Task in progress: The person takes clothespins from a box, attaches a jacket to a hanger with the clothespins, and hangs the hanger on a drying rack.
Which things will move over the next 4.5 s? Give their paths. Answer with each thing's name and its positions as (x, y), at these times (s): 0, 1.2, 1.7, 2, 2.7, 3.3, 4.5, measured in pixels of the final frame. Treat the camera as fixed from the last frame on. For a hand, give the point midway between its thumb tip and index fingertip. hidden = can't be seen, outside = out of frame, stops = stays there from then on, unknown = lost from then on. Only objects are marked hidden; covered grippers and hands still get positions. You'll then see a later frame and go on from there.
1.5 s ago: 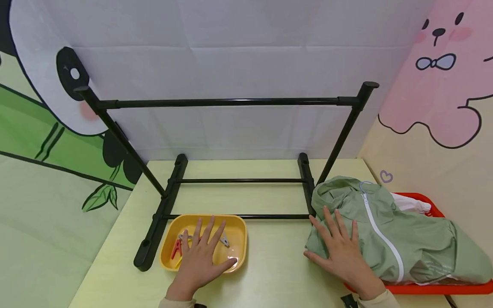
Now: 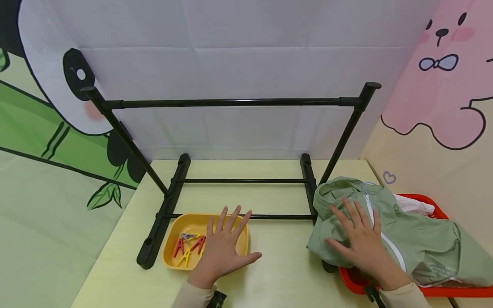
left hand: (249, 231) (274, 228) (285, 229) unknown
right hand: (319, 221) (336, 217) (345, 215) (348, 216) (363, 220) (371, 221) (396, 226)

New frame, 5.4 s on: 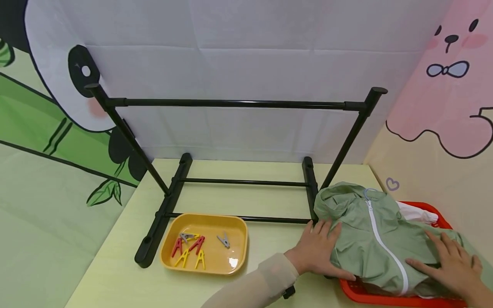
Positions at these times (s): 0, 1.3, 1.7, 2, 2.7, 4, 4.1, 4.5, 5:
left hand: (338, 247) (340, 253) (339, 248) (336, 242) (334, 236) (329, 231) stops
right hand: (409, 240) (408, 239) (407, 245) (408, 247) (414, 245) (415, 242) (413, 239) (422, 227) (432, 224)

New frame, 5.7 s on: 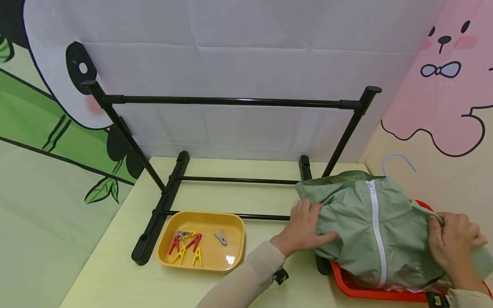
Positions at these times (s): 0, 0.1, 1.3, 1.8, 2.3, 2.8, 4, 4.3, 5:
green jacket on a blue hanger: (378, 230) (378, 230) (376, 227) (374, 227) (371, 228) (370, 227) stops
left hand: (321, 220) (321, 220) (314, 216) (310, 215) (307, 216) (305, 217) (299, 214) (298, 214) (289, 215)
right hand: (427, 218) (428, 217) (434, 209) (435, 210) (434, 211) (434, 208) (432, 213) stops

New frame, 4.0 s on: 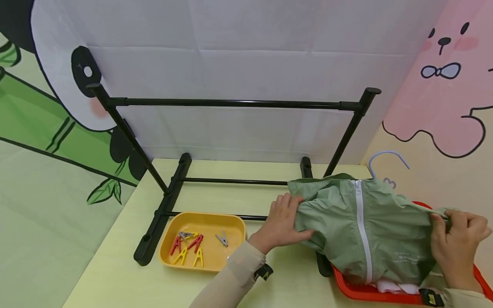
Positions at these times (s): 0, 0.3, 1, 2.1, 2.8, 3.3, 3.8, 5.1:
left hand: (300, 215) (299, 215) (290, 216) (263, 218) (244, 217) (230, 218) (218, 220) (192, 234)

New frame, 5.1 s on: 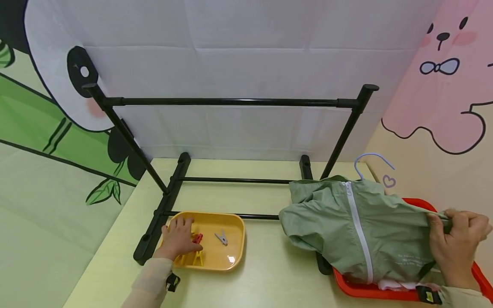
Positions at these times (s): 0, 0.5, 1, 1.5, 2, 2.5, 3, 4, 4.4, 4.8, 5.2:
red clothespin: (198, 240) (198, 240) (198, 240) (198, 239) (199, 240) (195, 235) (198, 226) (210, 210) (218, 208) (224, 206) (231, 205)
left hand: (191, 234) (188, 240) (190, 240) (192, 241) (191, 240) (187, 233) (192, 227) (204, 212) (210, 209) (217, 208) (223, 206)

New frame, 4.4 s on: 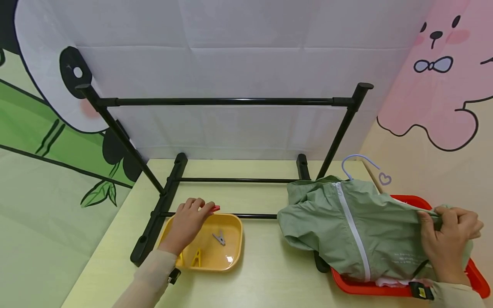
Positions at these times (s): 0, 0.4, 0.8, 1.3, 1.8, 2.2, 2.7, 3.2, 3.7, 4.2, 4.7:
red clothespin: (215, 209) (221, 207) (228, 205) (235, 203) (242, 203) (251, 203) (260, 203) (267, 204) (273, 205) (278, 204) (284, 202)
left hand: (207, 210) (214, 208) (220, 207) (228, 205) (234, 207) (242, 205) (251, 206) (258, 206) (264, 207) (269, 207) (274, 204)

